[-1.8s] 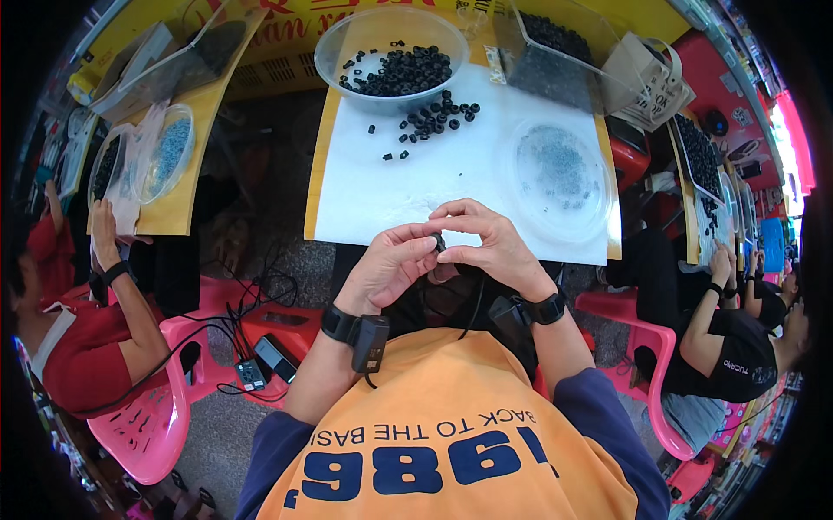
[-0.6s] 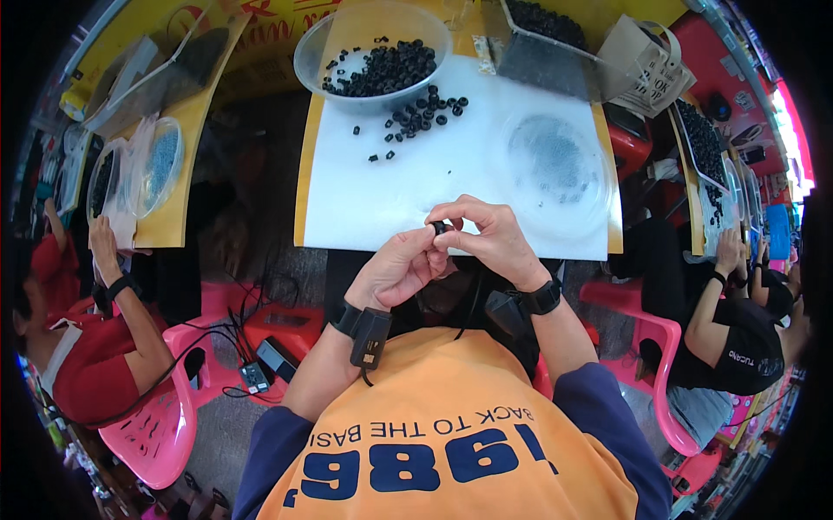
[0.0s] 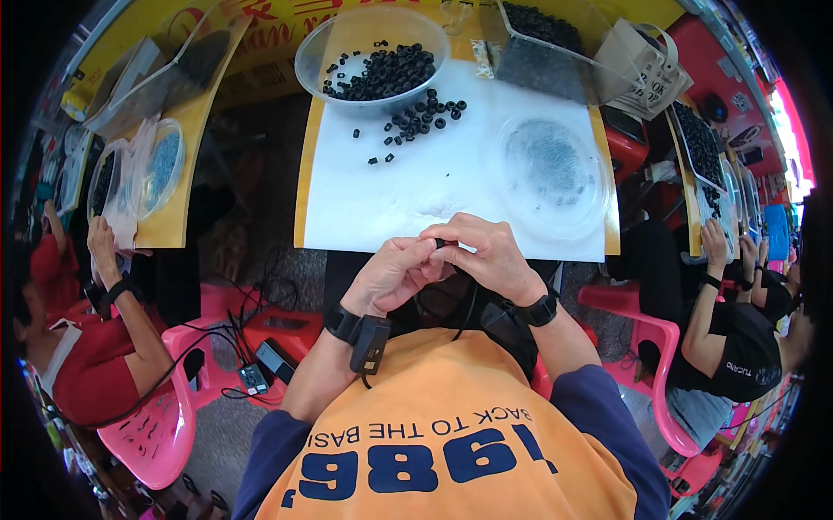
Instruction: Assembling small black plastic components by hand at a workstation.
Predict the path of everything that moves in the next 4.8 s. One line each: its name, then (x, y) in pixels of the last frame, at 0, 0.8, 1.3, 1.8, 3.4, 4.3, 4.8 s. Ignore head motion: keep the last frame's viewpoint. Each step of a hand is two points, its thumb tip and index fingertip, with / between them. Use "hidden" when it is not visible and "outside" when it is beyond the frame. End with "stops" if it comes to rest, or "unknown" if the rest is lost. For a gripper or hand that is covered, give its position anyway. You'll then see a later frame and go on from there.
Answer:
black plastic cap: (440, 123) (432, 157) (427, 174) (414, 224) (427, 261) (398, 218) (402, 219)
small black plastic insert: (389, 157) (389, 157) (389, 157) (389, 157) (389, 157) (404, 217) (406, 224)
left hand: (424, 234)/(439, 245) (396, 212)/(431, 216) (400, 208)/(414, 199) (408, 218)/(416, 204) (415, 258)/(426, 244) (385, 222)/(391, 207) (390, 225)/(395, 206)
right hand: (436, 249)/(425, 232) (457, 111)/(456, 98) (433, 180)/(428, 170) (533, 172)/(532, 165) (426, 251)/(417, 232) (414, 219)/(410, 210) (413, 229)/(411, 220)

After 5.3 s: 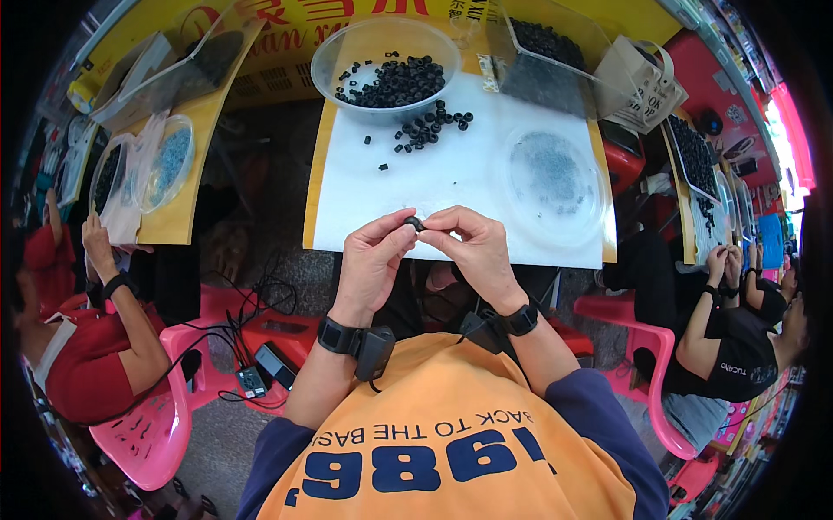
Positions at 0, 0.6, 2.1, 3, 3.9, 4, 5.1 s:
black plastic cap: (413, 224) (433, 248) hidden (446, 218) hidden hidden hidden
black plastic cap: (462, 125) (462, 125) (462, 125) (462, 125) (462, 125) (462, 125) (422, 228)
left hand: (405, 229)/(408, 210) (418, 241)/(434, 243) (444, 240)/(443, 228) (442, 214)/(443, 229) (415, 234)/(436, 238) (414, 235)/(435, 238) (413, 221)/(423, 218)
right hand: (426, 233)/(426, 222) (433, 260)/(424, 236) (398, 227)/(381, 191) (458, 210)/(445, 196) (472, 127)/(474, 114) (468, 128)/(470, 117) (524, 188)/(522, 181)

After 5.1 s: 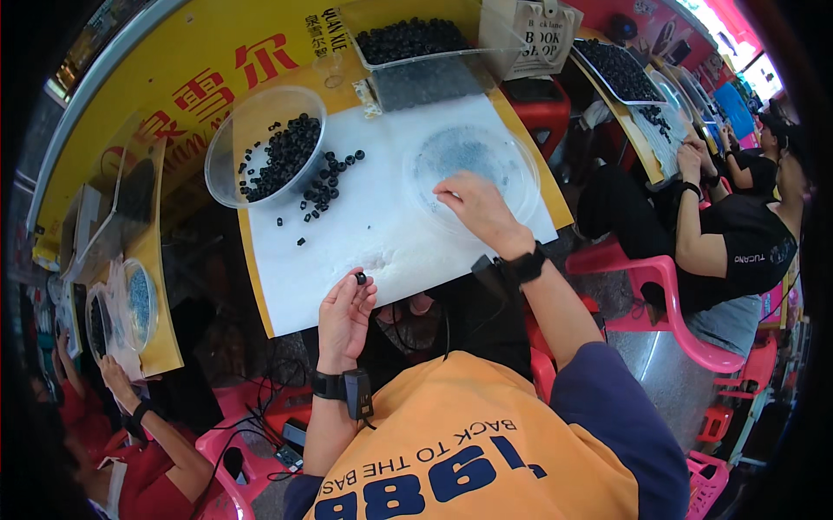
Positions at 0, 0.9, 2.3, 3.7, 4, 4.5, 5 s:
black plastic cap: (361, 278) (366, 266) (312, 285) (335, 277) (335, 278) (338, 277) (350, 278)
small black plastic insert: (301, 240) (301, 240) (309, 237) (336, 274) (340, 278) (337, 279) hidden
left hand: (347, 277)/(357, 269) (355, 272)/(359, 256) (302, 294)/(303, 275) (323, 289)/(324, 270) (325, 288)/(325, 271) (327, 286)/(327, 268) (333, 283)/(337, 265)
right hand: (439, 197)/(436, 190) (373, 260)/(373, 253) (310, 238)/(302, 231) (343, 277)/(335, 270) (347, 276)/(339, 269) (344, 278)/(338, 271) (354, 286)/(338, 266)

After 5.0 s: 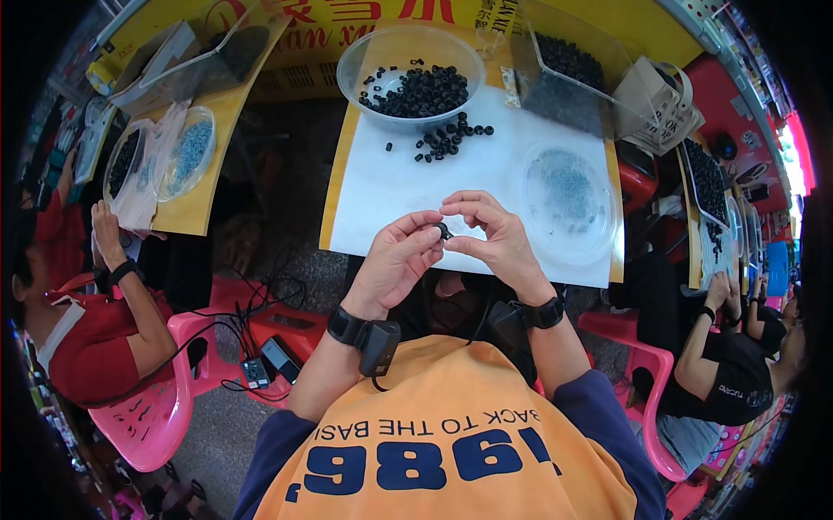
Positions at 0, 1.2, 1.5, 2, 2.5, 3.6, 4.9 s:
black plastic cap: (442, 231) (466, 211) (470, 207) hidden hidden hidden hidden
black plastic cap: (488, 130) (488, 130) (488, 130) (488, 130) (488, 130) (488, 130) (438, 225)
left hand: (429, 228)/(438, 214) (469, 214)/(473, 206) (469, 216)/(469, 208) (457, 223)/(459, 212) (455, 221)/(460, 218) (415, 205)/(440, 211) (434, 223)/(441, 214)
right hand: (449, 241)/(444, 216) (475, 216)/(473, 201) (475, 202)/(473, 187) (426, 198)/(413, 184) (435, 187)/(419, 187) (554, 88)/(539, 82) (563, 229)/(565, 225)

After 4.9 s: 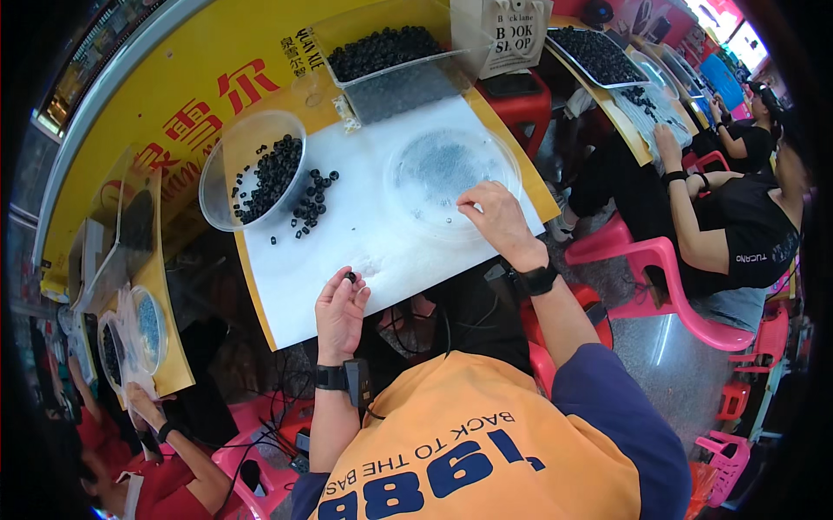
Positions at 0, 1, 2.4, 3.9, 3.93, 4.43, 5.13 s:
black plastic cap: (350, 277) (357, 280) hidden (369, 290) (371, 294) (336, 294) (332, 285)
small black plastic insert: hidden hidden hidden hidden hidden (314, 222) (348, 249)
right hand: (461, 207)/(461, 203) (420, 211)/(419, 208) (447, 203)/(449, 197) (368, 291)/(364, 280) (369, 295)/(364, 281) (324, 228)/(317, 224) (350, 244)/(342, 239)

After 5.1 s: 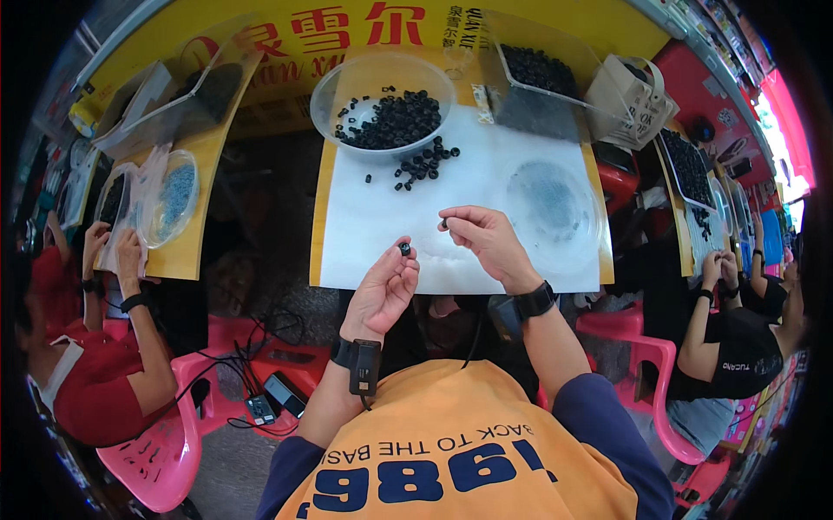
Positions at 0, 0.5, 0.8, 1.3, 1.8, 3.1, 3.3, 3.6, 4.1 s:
black plastic cap: (405, 248) (431, 250) (432, 251) (432, 253) (443, 267) (449, 233) (448, 232) (436, 224) (421, 240)
small black plastic insert: (444, 224) (453, 245) (445, 251) (438, 254) hidden hidden hidden hidden hidden
left hand: (393, 247)/(404, 240) (420, 251)/(427, 241) (420, 252)/(427, 242) (422, 256)/(427, 241) (433, 264)/(441, 252) (446, 238)/(449, 227) (447, 237)/(450, 225) (437, 231)/(437, 224) (415, 239)/(425, 238)
right hand: (450, 220)/(441, 211) (460, 245)/(455, 235) (450, 255)/(447, 244) (443, 262)/(444, 253) (448, 280)/(441, 251) (453, 244)/(454, 230) stops

